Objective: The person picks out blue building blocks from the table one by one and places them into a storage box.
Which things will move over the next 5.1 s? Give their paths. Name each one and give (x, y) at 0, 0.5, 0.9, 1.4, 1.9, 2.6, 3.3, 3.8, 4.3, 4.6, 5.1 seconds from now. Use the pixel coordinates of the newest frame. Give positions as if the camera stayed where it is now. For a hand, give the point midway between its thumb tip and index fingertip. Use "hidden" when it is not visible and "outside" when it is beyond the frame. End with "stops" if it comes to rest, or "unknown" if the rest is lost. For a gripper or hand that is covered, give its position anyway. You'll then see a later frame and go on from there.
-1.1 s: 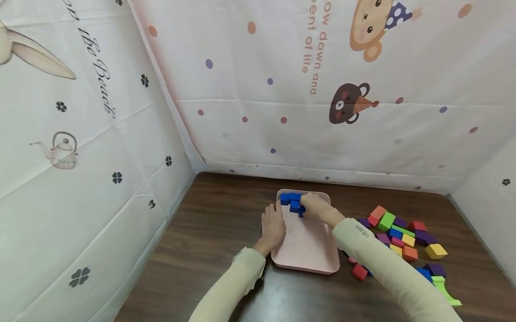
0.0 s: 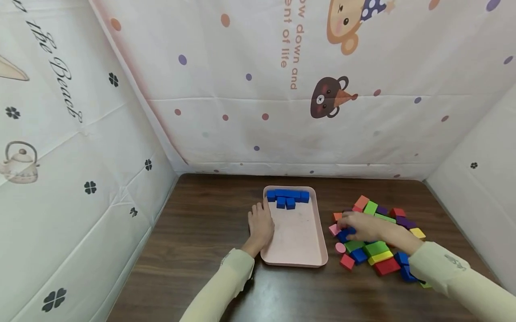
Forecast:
blue cube block: (343, 236) (343, 237) (341, 220) (306, 201) (300, 205) stops
blue cube block: (351, 232) (351, 232) (351, 232) (351, 232) (351, 232) (351, 232) (351, 232) (350, 233) (329, 212) (316, 199) (305, 205)
right hand: (344, 236) (347, 243) (341, 224) (310, 203) (301, 207) (303, 207) (350, 229) (352, 237) unknown

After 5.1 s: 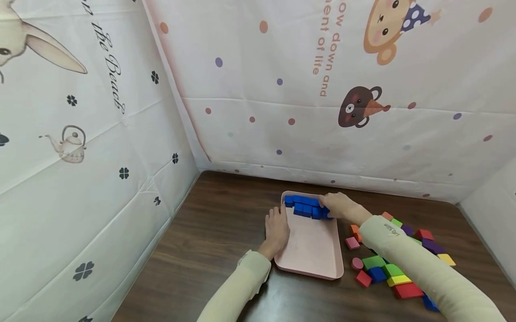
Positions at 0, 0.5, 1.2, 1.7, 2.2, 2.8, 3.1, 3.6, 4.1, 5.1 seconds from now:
blue cube block: (391, 256) (391, 256) (391, 256) (391, 256) (384, 239) (315, 217) (301, 220) (300, 218) stops
right hand: (328, 211) (327, 217) (372, 228) (389, 255) (385, 242) (317, 219) (302, 224) (302, 221) (352, 230) (385, 279)

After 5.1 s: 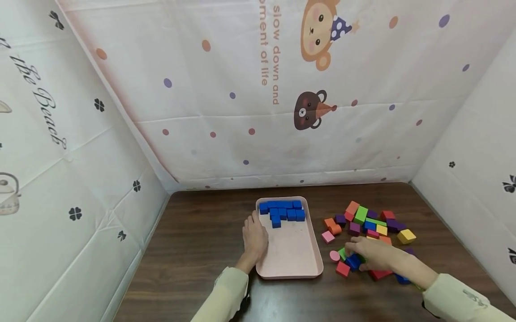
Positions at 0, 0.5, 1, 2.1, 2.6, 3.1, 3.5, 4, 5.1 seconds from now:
blue cube block: (354, 261) (350, 250) (302, 229) (282, 221) stops
blue cube block: (370, 226) (370, 226) (370, 226) (370, 226) (370, 226) (367, 224) (365, 223) hidden (292, 222)
right hand: (356, 267) (350, 255) (303, 233) (337, 201) unknown

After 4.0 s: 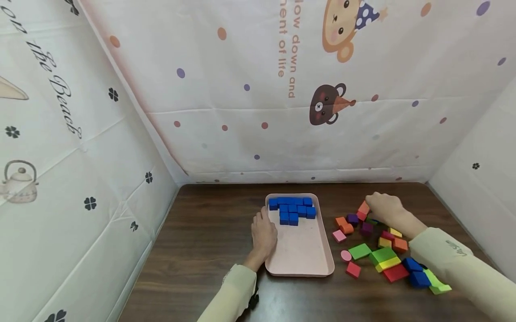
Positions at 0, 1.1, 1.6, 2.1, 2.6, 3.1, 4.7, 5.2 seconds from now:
blue cube block: (412, 265) (412, 265) (412, 265) (411, 260) (415, 249) (361, 225) (314, 219) (314, 219)
right hand: (373, 215) (308, 216) unknown

